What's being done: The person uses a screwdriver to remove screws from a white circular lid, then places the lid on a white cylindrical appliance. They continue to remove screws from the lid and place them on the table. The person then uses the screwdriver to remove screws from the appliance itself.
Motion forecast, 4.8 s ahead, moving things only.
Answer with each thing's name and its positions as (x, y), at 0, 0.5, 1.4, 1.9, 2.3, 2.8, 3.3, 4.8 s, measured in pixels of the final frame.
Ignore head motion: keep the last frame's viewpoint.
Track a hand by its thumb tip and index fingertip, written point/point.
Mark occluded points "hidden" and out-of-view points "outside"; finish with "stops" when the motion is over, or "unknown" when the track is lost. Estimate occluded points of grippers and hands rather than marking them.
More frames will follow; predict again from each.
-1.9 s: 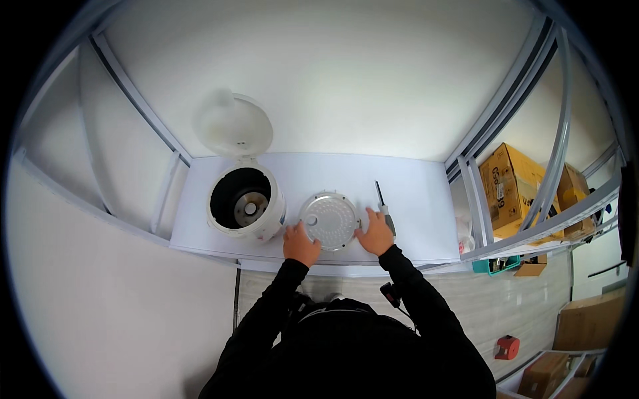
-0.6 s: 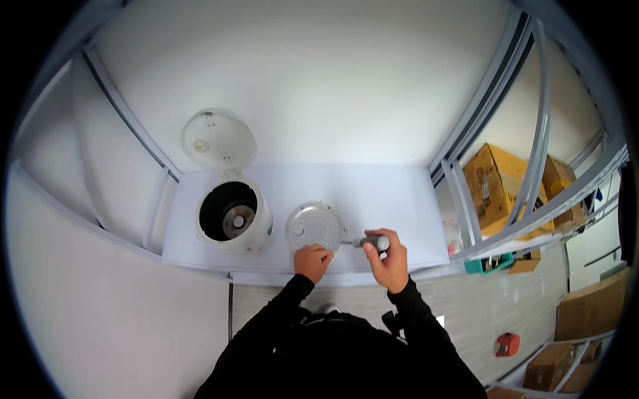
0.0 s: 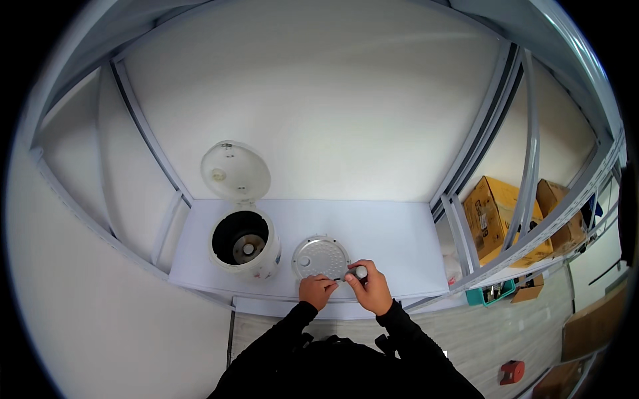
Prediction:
gray-handled screwdriver: (352, 274) (353, 274) (342, 272) (338, 269) (339, 271) (342, 271) (340, 269) (342, 258)
right hand: (347, 277)/(355, 266) (348, 275)/(357, 264) (345, 274)/(339, 257) (337, 269)/(335, 252) (338, 269)/(338, 254) (344, 268)/(344, 252) (341, 264)/(343, 250) (341, 260)/(342, 235)

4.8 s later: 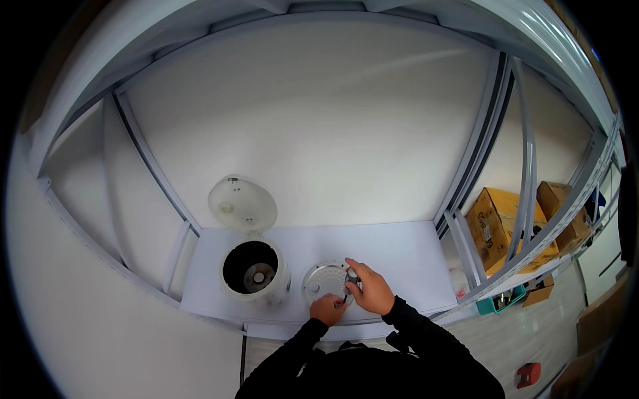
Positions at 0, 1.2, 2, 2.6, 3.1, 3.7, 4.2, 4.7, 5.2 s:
gray-handled screwdriver: (350, 282) (374, 266) (371, 270) (369, 271) (368, 271) (363, 268) stops
left hand: (346, 305)/(341, 305) (338, 302)/(337, 300) (344, 301)/(342, 301) (354, 296)/(354, 287) (354, 297)/(355, 288) (353, 294)/(353, 288) (355, 291)/(353, 285) stops
right hand: (349, 284)/(349, 260) (372, 264)/(381, 247) (367, 271)/(376, 257) (366, 273)/(374, 258) (368, 275)/(368, 259) (365, 268)/(360, 251) (361, 269)/(357, 252) (360, 269)/(358, 255) (367, 267)/(361, 254)

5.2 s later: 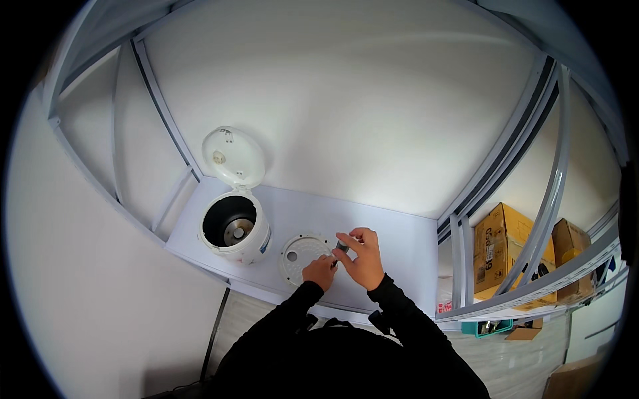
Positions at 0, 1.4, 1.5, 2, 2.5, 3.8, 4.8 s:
gray-handled screwdriver: (340, 249) (340, 248) (340, 249) (341, 246) (341, 241) (359, 237) (339, 228)
left hand: (336, 268)/(333, 264) (336, 265)/(331, 264) (336, 266)/(331, 264) (334, 266)/(331, 264) (336, 268)/(329, 265) (334, 263)/(331, 266) (325, 263)/(328, 247)
right hand: (345, 249)/(342, 234) (342, 249)/(339, 226) (340, 250)/(338, 228) (337, 248)/(337, 224) (342, 244)/(341, 220) (362, 236)/(370, 218) (340, 229)/(349, 214)

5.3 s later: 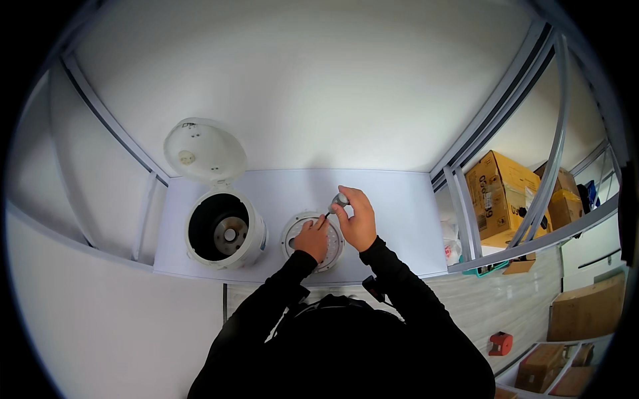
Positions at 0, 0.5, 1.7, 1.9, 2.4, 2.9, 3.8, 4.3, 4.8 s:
gray-handled screwdriver: (336, 203) (334, 202) (334, 207) (335, 206) (332, 200) (327, 199) (328, 196) (333, 193) (341, 188)
left hand: (326, 238)/(326, 221) (325, 239)/(327, 222) (326, 240)/(327, 222) (326, 240)/(327, 222) (327, 239)/(329, 221) (325, 239)/(326, 221) (327, 220)/(322, 219) (326, 218)/(321, 215) (321, 213)/(318, 211)
right hand: (336, 204)/(341, 187) (335, 204)/(335, 186) (339, 206)/(339, 191) (338, 208)/(339, 192) (332, 195)/(333, 178) (328, 194)/(322, 177) (328, 197)/(325, 174) (335, 191)/(332, 170) (345, 185)/(346, 164)

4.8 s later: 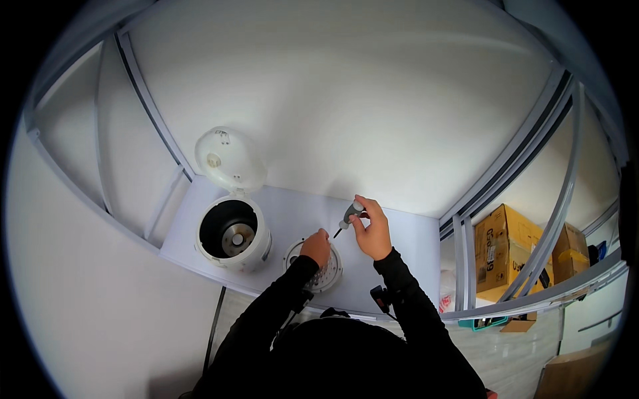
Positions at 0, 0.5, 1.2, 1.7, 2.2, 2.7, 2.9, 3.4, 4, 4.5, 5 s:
gray-handled screwdriver: (347, 218) (349, 220) (351, 222) (321, 223) (308, 225) stops
left hand: (327, 240)/(325, 237) (328, 247)/(326, 246) (327, 248)/(325, 242) (303, 254)/(301, 242) (307, 257)/(306, 241) stops
right hand: (352, 217)/(356, 197) (354, 219)/(358, 199) (355, 223)/(361, 202) (322, 224)/(327, 203) (308, 225)/(314, 208) (308, 225)/(313, 208) (307, 224)/(313, 208) (300, 223)/(313, 213) (310, 219)/(311, 203) stops

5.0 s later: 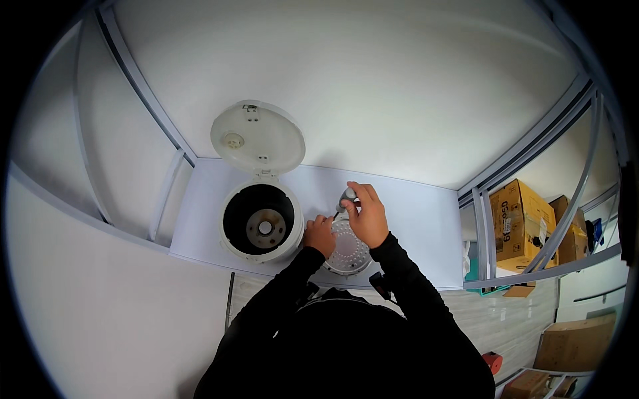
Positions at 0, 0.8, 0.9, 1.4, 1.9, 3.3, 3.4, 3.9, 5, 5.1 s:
gray-handled screwdriver: (342, 203) (339, 204) (339, 205) (340, 204) (339, 203) (340, 203) (341, 203) (341, 203) (362, 190) (362, 190)
left hand: (334, 236)/(331, 219) (333, 235)/(331, 219) (334, 235)/(331, 219) (331, 232)/(330, 217) (329, 229)/(329, 218) (331, 218)/(329, 215) (331, 218)/(329, 215) (330, 217)/(328, 216) (333, 220)/(333, 220) (333, 222)/(333, 222)
right hand: (346, 201)/(348, 184) (333, 203)/(336, 186) (337, 202)/(338, 184) (339, 200)/(338, 183) (335, 202)/(331, 187) (342, 202)/(336, 185) (343, 203)/(338, 183) (342, 201)/(338, 178) (369, 184)/(373, 162) (368, 186)/(372, 163)

